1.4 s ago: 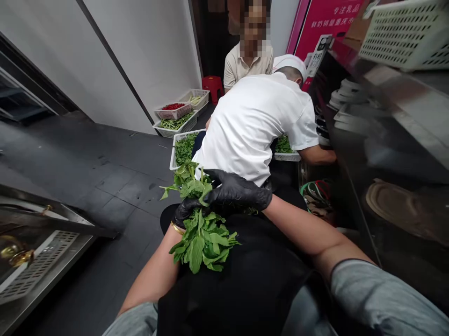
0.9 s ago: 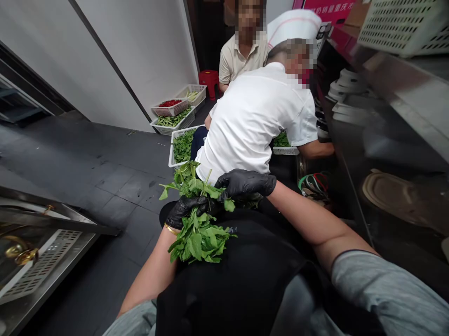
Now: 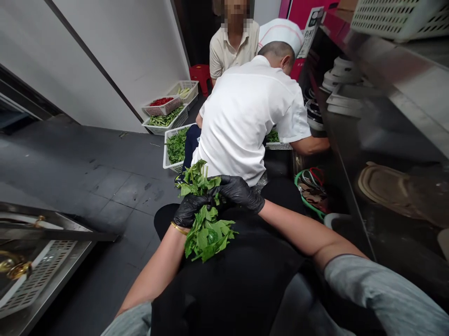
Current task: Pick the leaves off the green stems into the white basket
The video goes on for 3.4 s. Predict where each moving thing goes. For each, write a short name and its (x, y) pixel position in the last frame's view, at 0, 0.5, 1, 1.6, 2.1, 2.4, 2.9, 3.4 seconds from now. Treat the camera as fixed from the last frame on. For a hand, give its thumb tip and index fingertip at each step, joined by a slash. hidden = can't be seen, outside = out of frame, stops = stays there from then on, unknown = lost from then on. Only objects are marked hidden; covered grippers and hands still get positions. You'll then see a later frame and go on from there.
bunch of leafy green stems: (203, 215) (204, 211) (207, 212) (208, 211) (204, 212) (211, 210) (203, 195) (207, 194)
left hand: (216, 200)/(211, 196) (212, 190)/(211, 191) (218, 193)/(215, 191) (216, 190)/(211, 192) (208, 189)/(210, 194) unknown
right hand: (212, 189)/(208, 186) (214, 191)/(208, 187) (225, 172)/(221, 172) (222, 199)/(219, 197) (239, 177)/(235, 182) (211, 185)/(215, 185) (232, 160)/(237, 165) (228, 153)/(236, 157)

